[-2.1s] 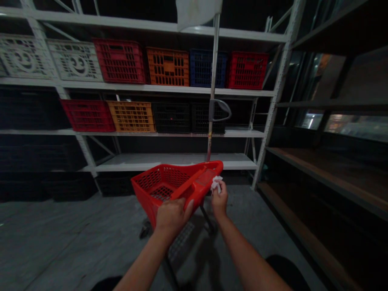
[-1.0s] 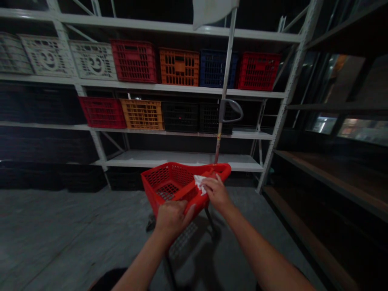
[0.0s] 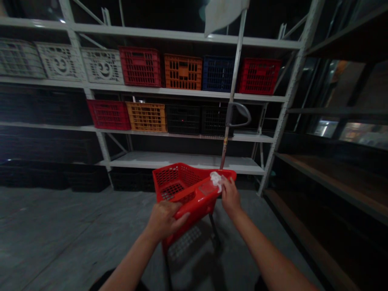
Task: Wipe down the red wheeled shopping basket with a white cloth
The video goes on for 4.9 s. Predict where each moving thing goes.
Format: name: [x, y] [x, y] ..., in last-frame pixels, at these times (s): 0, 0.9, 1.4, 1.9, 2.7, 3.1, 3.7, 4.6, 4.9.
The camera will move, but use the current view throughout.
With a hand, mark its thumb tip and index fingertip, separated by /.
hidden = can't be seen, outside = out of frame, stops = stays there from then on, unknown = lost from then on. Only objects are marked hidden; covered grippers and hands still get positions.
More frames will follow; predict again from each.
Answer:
red wheeled shopping basket: [186, 192] [201, 194] [205, 193] [203, 191] [204, 195] [209, 192] [207, 195] [212, 199] [210, 201]
white cloth: [216, 180] [248, 189] [241, 191] [229, 191] [221, 189] [217, 194] [207, 191] [205, 193] [233, 196]
left hand: [186, 213]/[183, 208] [177, 197]/[180, 190] [210, 184]/[202, 182] [192, 180]/[191, 179] [181, 175]/[182, 172] [208, 191]/[201, 196] [192, 192]/[188, 198] [192, 192]/[183, 196] [185, 192]/[176, 196]
right hand: [223, 187]/[216, 185] [251, 195]/[246, 190] [241, 197]/[236, 192] [232, 202]/[223, 197] [224, 197]/[218, 193] [220, 198]/[216, 194] [210, 193]/[205, 189] [208, 196]/[202, 192] [238, 199]/[233, 193]

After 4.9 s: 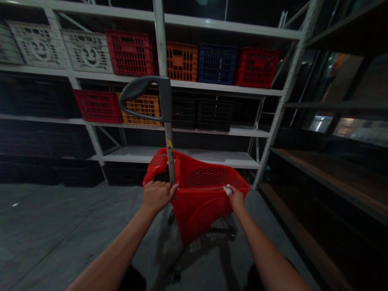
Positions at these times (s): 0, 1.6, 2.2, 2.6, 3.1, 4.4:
red wheeled shopping basket: [203, 196] [202, 198] [205, 199] [208, 202] [213, 204] [207, 199]
white cloth: [227, 190] hidden hidden [180, 168] [179, 196] [181, 194]
left hand: [177, 187]/[168, 191] [165, 195]/[157, 201] [166, 198]/[158, 203] [168, 196]/[160, 200] [171, 191]/[163, 195] [164, 185]/[155, 190]

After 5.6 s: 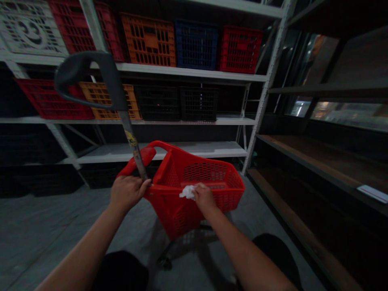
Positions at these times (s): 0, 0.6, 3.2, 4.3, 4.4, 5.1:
red wheeled shopping basket: [194, 191] [192, 188] [186, 190] stops
white cloth: [188, 192] [175, 187] [202, 249] [183, 234] [190, 233] [181, 242]
left hand: [151, 182]/[142, 188] [154, 180]/[145, 186] [204, 254]/[209, 244] [170, 217]/[176, 219] [178, 227]/[180, 227] [186, 234]/[184, 230]
right hand: [197, 191]/[193, 192] [184, 186]/[178, 185] [192, 171]/[193, 173] [200, 220]/[200, 220] [202, 212]/[202, 212] [182, 223]/[181, 225]

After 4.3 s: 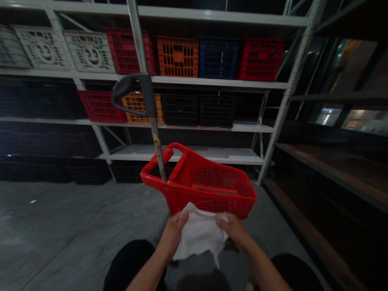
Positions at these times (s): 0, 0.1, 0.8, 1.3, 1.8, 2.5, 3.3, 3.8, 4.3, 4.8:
white cloth: [201, 233] [207, 233] [200, 239] [194, 223] [200, 189] [186, 187] [189, 184] [180, 183] [206, 184] [179, 181]
left hand: [190, 214]/[195, 217] [197, 224]/[198, 225] [204, 233]/[202, 229] [192, 222]/[195, 220] [166, 180]/[162, 179] stops
right hand: [217, 221]/[216, 222] [219, 214]/[218, 215] [201, 221]/[200, 223] [197, 231]/[189, 227] [196, 193]/[192, 189] [185, 190]/[184, 192] [193, 189]/[186, 185] [183, 187]/[176, 183] [209, 187]/[204, 184] [183, 184]/[178, 180]

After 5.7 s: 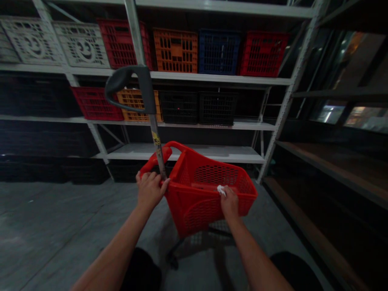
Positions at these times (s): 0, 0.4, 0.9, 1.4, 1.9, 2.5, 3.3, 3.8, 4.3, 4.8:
red wheeled shopping basket: [206, 188] [204, 189] [205, 189] [201, 190] [196, 191] [183, 189] [179, 189] [182, 188] [190, 186] [196, 183]
white cloth: [221, 190] [199, 188] [196, 187] [230, 191] [243, 195] [218, 207] [228, 194] [232, 203] [233, 195] [236, 197]
left hand: [169, 181]/[163, 182] [167, 181]/[163, 181] [168, 181]/[163, 182] [164, 180]/[158, 180] [159, 178]/[152, 177] [205, 199]/[203, 199] [205, 202]/[204, 207] [203, 203]/[202, 209] [208, 201]/[206, 208] [204, 199]/[203, 205]
right hand: [220, 194]/[215, 189] [204, 194]/[197, 188] [199, 195]/[191, 189] [232, 196]/[226, 190] [244, 199]/[239, 193] [224, 215]/[216, 210] [232, 198]/[227, 195] [233, 209]/[228, 204] [233, 197]/[228, 196] [237, 198]/[232, 194]

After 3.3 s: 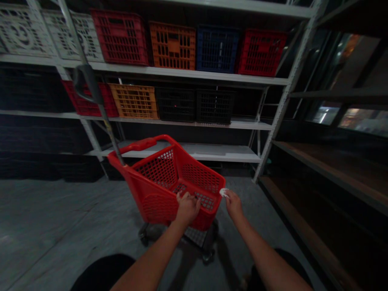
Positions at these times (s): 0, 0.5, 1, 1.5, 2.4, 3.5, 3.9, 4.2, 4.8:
red wheeled shopping basket: [174, 188] [177, 186] [185, 184] [192, 182] [190, 181] [187, 182] stops
white cloth: [224, 192] [227, 201] [228, 193] [231, 196] [204, 212] [220, 195] [217, 203] [221, 185] [211, 189]
left hand: [200, 200]/[199, 205] [198, 201]/[197, 208] [203, 199]/[201, 206] [199, 198]/[198, 204] [195, 197]/[192, 203] [206, 208]/[198, 215] [204, 210]/[196, 216] [197, 208]/[188, 216] [189, 208]/[181, 216]
right hand: [227, 197]/[223, 194] [228, 208]/[223, 203] [229, 196]/[223, 194] [232, 196]/[227, 193] [208, 212]/[201, 207] [222, 195]/[218, 194] [221, 209]/[215, 205] [223, 189]/[219, 186] [211, 192]/[208, 191]

